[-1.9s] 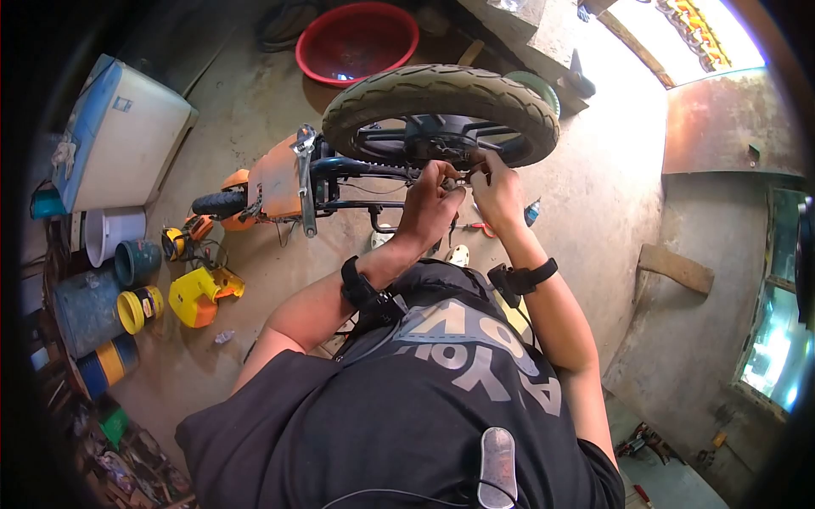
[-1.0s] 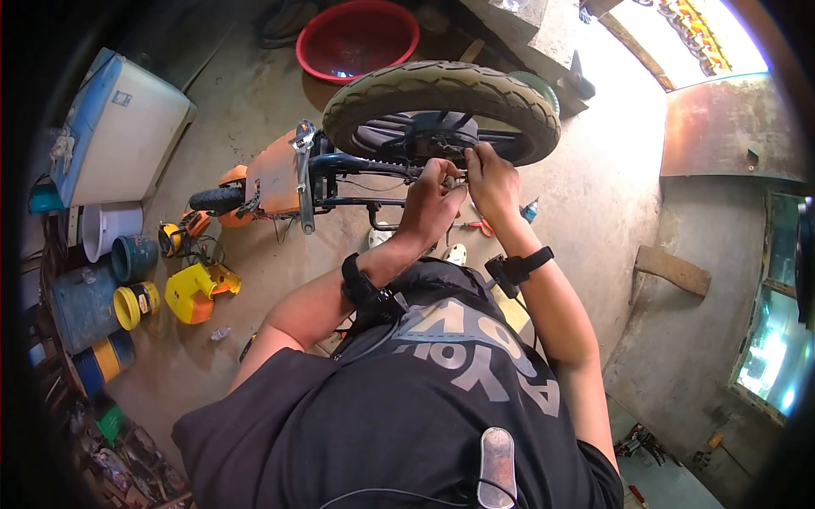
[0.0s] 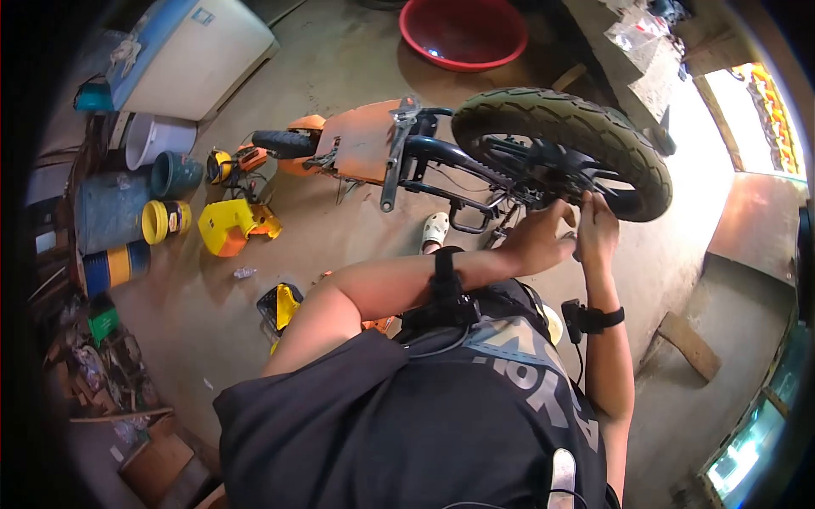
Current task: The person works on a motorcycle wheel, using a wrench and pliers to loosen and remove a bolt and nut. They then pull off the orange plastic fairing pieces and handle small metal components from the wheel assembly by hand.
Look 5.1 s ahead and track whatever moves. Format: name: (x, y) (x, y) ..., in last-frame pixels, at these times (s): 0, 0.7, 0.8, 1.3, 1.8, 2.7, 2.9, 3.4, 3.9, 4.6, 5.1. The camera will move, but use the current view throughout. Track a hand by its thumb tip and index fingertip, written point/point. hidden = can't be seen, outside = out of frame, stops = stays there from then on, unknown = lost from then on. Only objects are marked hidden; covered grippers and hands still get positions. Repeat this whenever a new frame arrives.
large adjustable wrench: (396, 153) (396, 153) (397, 144) (394, 145) (369, 147) (534, 138) (607, 218) (657, 302) (633, 306) (617, 283) (615, 292)
small silver open-end wrench: (399, 136) (399, 136) (398, 131) (399, 133) (414, 133) (479, 136) (476, 156) (511, 199) (531, 220) (556, 221) (550, 212)
left hand: (572, 242)/(568, 219) (403, 151)/(383, 133) (406, 156)/(386, 133) (393, 147)/(386, 139) (377, 144)/(375, 158) (472, 110)/(519, 111) (472, 113)/(516, 125) (503, 143)/(558, 190) (537, 220)/(548, 227) (549, 225)/(554, 207) (548, 218)/(552, 204)
right hand: (588, 192)/(584, 204) (577, 236)/(566, 248) (564, 229)/(553, 243) (562, 239)/(552, 250) (493, 220)/(495, 218) (505, 205)/(508, 200) (563, 267)/(557, 250) (630, 302)/(627, 295) (613, 310)/(610, 308) (598, 291)/(595, 288) (598, 299)/(594, 298)

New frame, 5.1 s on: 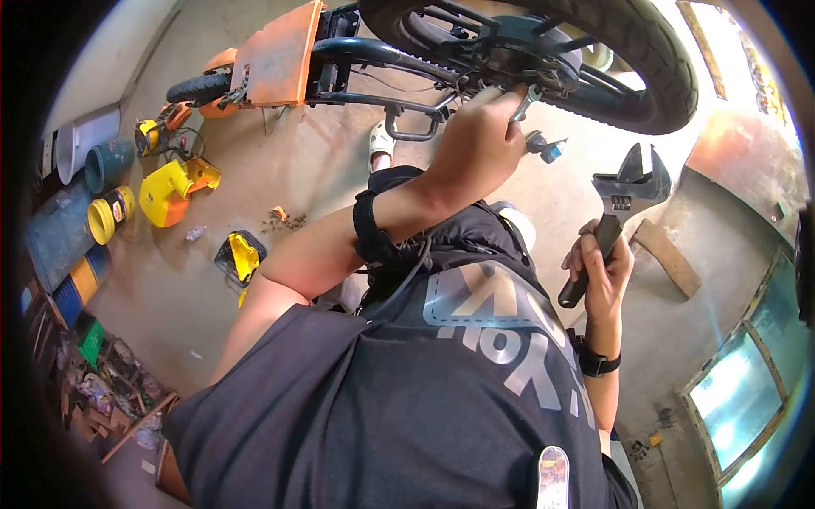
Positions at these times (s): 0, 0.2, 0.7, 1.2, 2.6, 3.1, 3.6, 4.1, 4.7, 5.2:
large adjustable wrench: (610, 224) (610, 227) (611, 230) (614, 231) (595, 221) (589, 221) (580, 223) (574, 225) (573, 205) (536, 221)
small silver open-end wrench: (517, 115) (520, 113) (514, 111) (489, 109) (530, 139) (525, 122) (526, 139) (526, 135) (528, 137) (522, 133)
left hand: (517, 123)/(520, 103) (514, 124)/(528, 98) (520, 120)/(523, 105) (441, 121)/(493, 115) (538, 129)/(542, 104) (530, 126)/(534, 93) (539, 124)/(536, 94) (539, 120)/(533, 93) (542, 116)/(549, 98) (538, 116)/(546, 98)
right hand: (590, 236)/(584, 233) (594, 239)/(584, 234) (594, 241)/(587, 236) (597, 241)/(591, 233) (579, 237)/(570, 233) (570, 235)/(566, 232) (563, 240)/(559, 235) (557, 241)/(553, 240) (587, 191)/(558, 207) (514, 264)/(504, 239)

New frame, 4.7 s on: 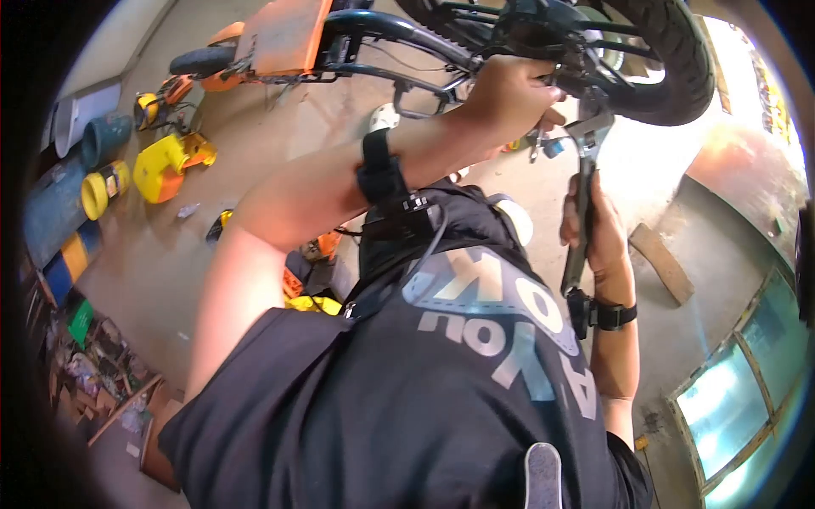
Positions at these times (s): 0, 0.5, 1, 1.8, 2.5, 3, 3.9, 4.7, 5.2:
large adjustable wrench: (585, 188) (553, 195) (494, 232) (585, 164) (582, 155) (579, 159) (574, 158) (574, 161) (574, 169)
right hand: (599, 176)/(569, 190) (528, 239)/(519, 211) (504, 262)/(497, 230) (596, 142)/(577, 158) (599, 131)/(566, 143) (591, 131)/(568, 148) (593, 124)/(562, 140) (595, 125)/(562, 144) (587, 134)/(563, 141)

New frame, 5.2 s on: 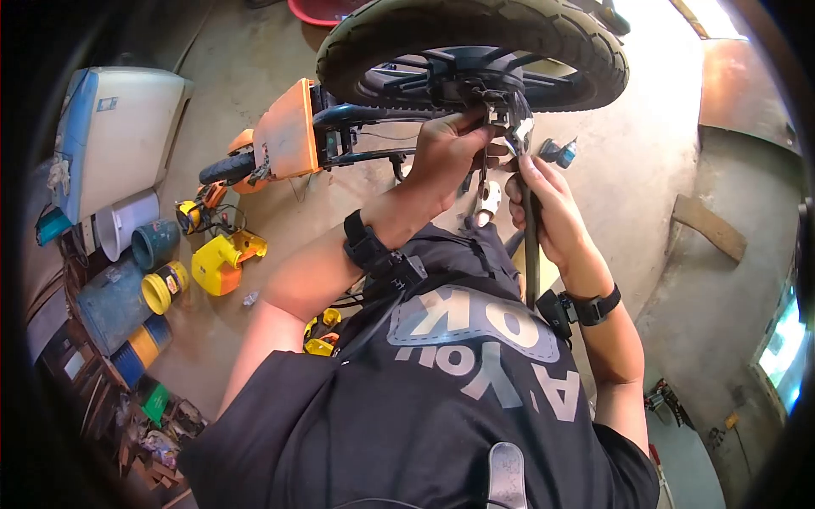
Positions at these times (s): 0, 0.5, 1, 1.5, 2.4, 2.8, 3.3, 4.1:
large adjustable wrench: (527, 191) (511, 213) (522, 209) (516, 211) (540, 196) (552, 191) (551, 190) (538, 187)
right hand: (524, 156)/(512, 170) (502, 157)/(496, 164) (516, 164)/(509, 170) (522, 159)/(508, 168) (535, 168)/(527, 177) (541, 162)/(533, 170) (542, 163)/(529, 168) (530, 170)/(519, 171)

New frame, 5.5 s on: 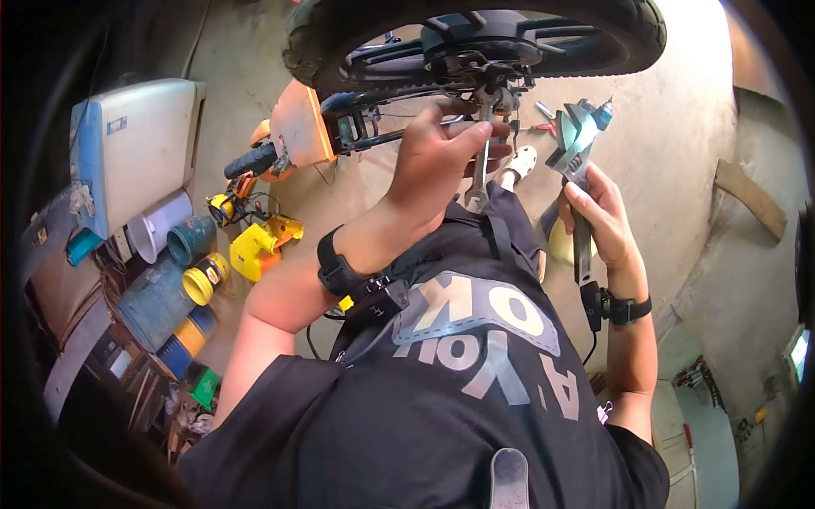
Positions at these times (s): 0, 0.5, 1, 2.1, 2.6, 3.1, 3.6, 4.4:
large adjustable wrench: (578, 191) (568, 189) (568, 162) (563, 157) (556, 140) (558, 150) stops
small silver open-end wrench: (483, 153) (487, 154) (485, 153) (483, 145) (487, 127) (471, 99) (465, 94) (495, 136)
left hand: (490, 124)/(489, 113) (491, 141)/(504, 126) (487, 141)/(504, 120) (488, 129)/(493, 106) (485, 141)/(498, 111) (478, 111)/(489, 91) (472, 82)/(477, 87) (499, 126)/(495, 91)
right hand: (568, 185)/(561, 184) (564, 167)/(555, 179) (566, 131)/(554, 153) (562, 124)/(539, 145) stops

